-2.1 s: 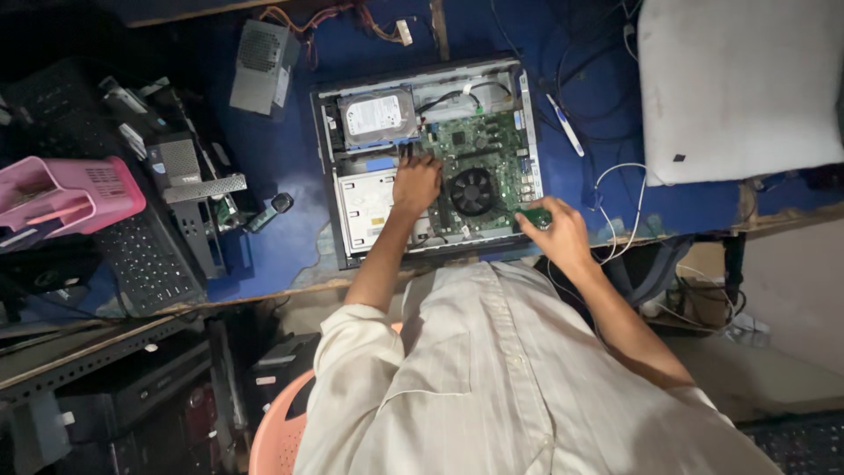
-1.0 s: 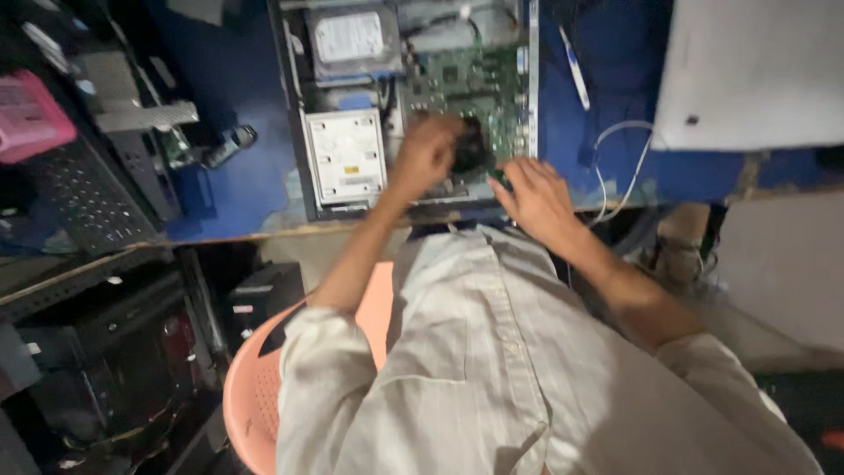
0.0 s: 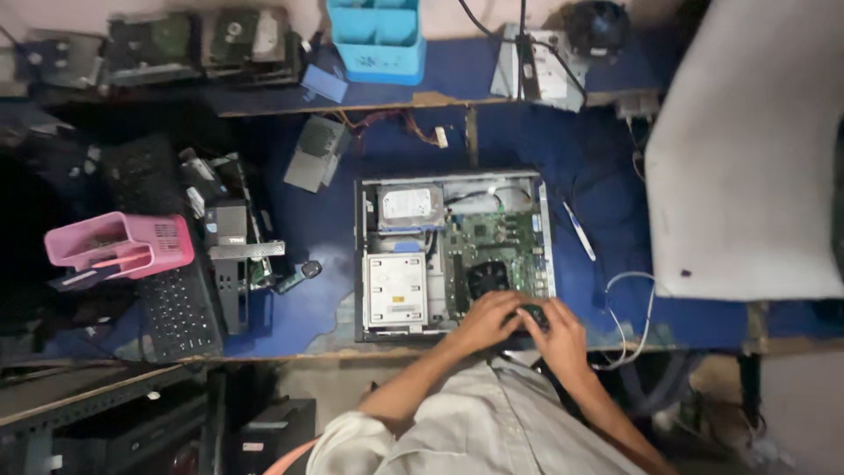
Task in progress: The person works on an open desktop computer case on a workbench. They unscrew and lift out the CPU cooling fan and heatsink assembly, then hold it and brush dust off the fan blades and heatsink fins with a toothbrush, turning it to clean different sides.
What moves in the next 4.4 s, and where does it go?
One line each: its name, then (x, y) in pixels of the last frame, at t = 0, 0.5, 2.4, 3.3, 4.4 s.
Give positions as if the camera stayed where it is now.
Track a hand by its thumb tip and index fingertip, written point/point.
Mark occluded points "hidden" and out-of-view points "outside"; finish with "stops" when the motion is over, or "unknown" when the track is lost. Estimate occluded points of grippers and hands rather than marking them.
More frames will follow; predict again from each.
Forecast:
green-handled screwdriver: (531, 314) (515, 315) (519, 319) (502, 302) hidden
left hand: (522, 320)/(526, 302) (506, 321)/(512, 303) (398, 428)/(396, 446) (505, 309)/(508, 293) (510, 317)/(507, 303)
right hand: (522, 313)/(532, 304) (508, 321)/(522, 305) (505, 323)/(519, 308) (505, 309)/(516, 302) (511, 323)/(509, 306)

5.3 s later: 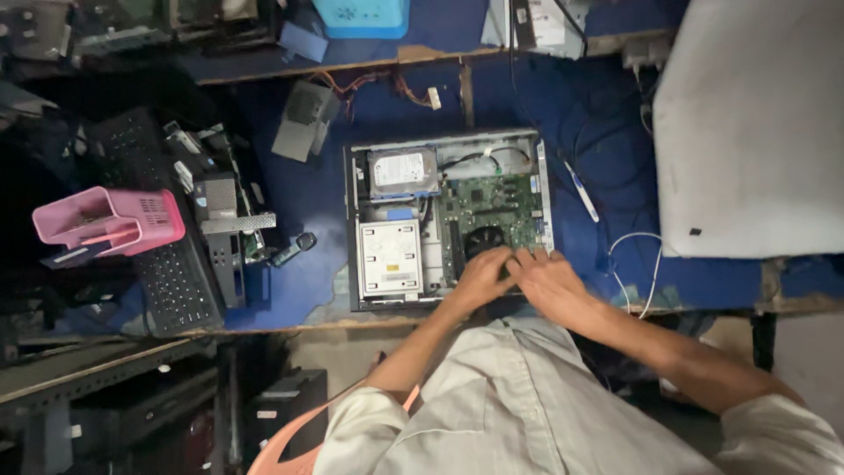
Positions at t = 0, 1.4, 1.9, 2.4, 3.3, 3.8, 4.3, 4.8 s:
left hand: (519, 275)/(513, 256) (539, 277)/(536, 267) (548, 277)/(547, 260) (533, 280)/(544, 259) (516, 281)/(522, 261) (525, 273)/(522, 256) (524, 276)/(520, 254) (522, 277)/(525, 261)

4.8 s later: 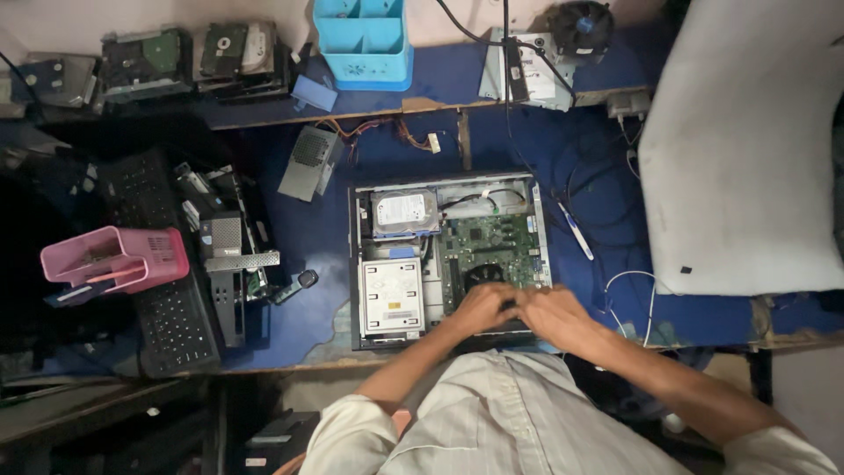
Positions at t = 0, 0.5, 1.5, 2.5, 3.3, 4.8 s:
right hand: (522, 311)/(518, 297) (532, 315)/(518, 297) (534, 328)/(515, 310) (540, 319)/(524, 302) (535, 319)/(517, 305) (520, 310)/(524, 298)

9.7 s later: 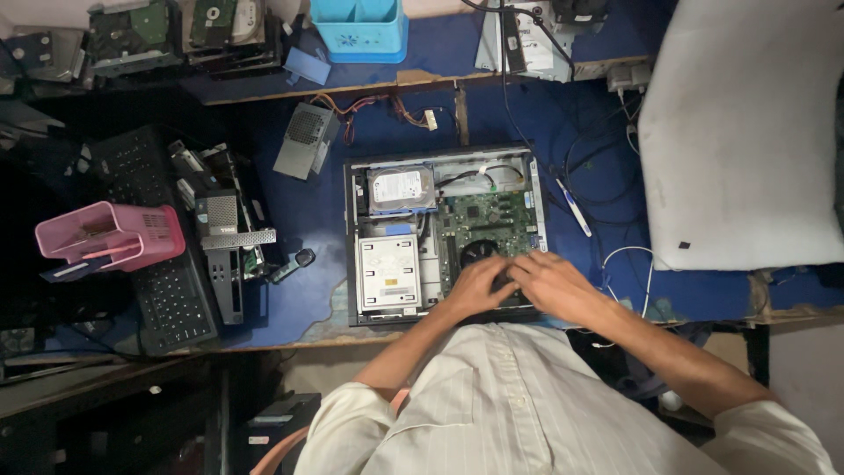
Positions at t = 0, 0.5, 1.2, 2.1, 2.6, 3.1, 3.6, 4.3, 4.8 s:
green-handled screwdriver: (504, 280) (505, 281) (506, 283) (501, 280) (509, 278) (502, 281) (511, 280) (519, 274) (520, 274)
right hand: (525, 289)/(517, 277) (522, 289)/(512, 271) (521, 294)/(509, 275) (518, 295)/(515, 288) (503, 288)/(514, 269) (518, 293)/(510, 281) (518, 285)/(520, 270) (516, 283)/(531, 265) (517, 283)/(529, 268)

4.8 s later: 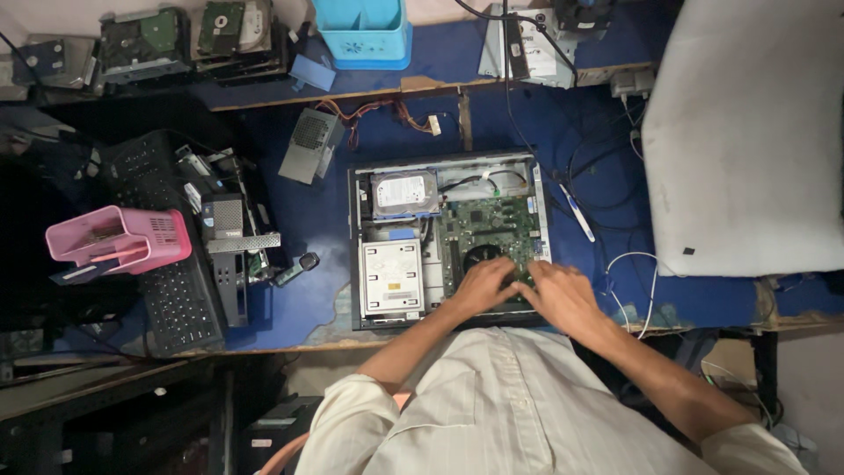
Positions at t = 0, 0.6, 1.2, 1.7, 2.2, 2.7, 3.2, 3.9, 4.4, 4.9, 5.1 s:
green-handled screwdriver: (522, 278) (518, 281) (519, 279) (518, 280) (516, 281) (514, 283) (515, 284) (530, 291) (547, 267) (500, 298) (493, 300)
left hand: (520, 288)/(513, 271) (517, 292)/(510, 275) (518, 289)/(513, 277) (520, 289)/(515, 274) (515, 289)/(515, 270) (520, 292)/(517, 277) (518, 292)/(514, 280) (503, 289)/(507, 274) (462, 287)/(462, 261) (455, 296)/(461, 264) (455, 294)/(462, 265)
right hand: (519, 288)/(532, 273) (525, 298)/(529, 278) (531, 296)/(519, 281) (528, 290)/(524, 274) (520, 299)/(522, 273) (527, 297)/(521, 280) (526, 297)/(525, 282) (532, 301)/(532, 283) (537, 274)/(542, 250) (493, 305)/(495, 290) (487, 307)/(489, 290)

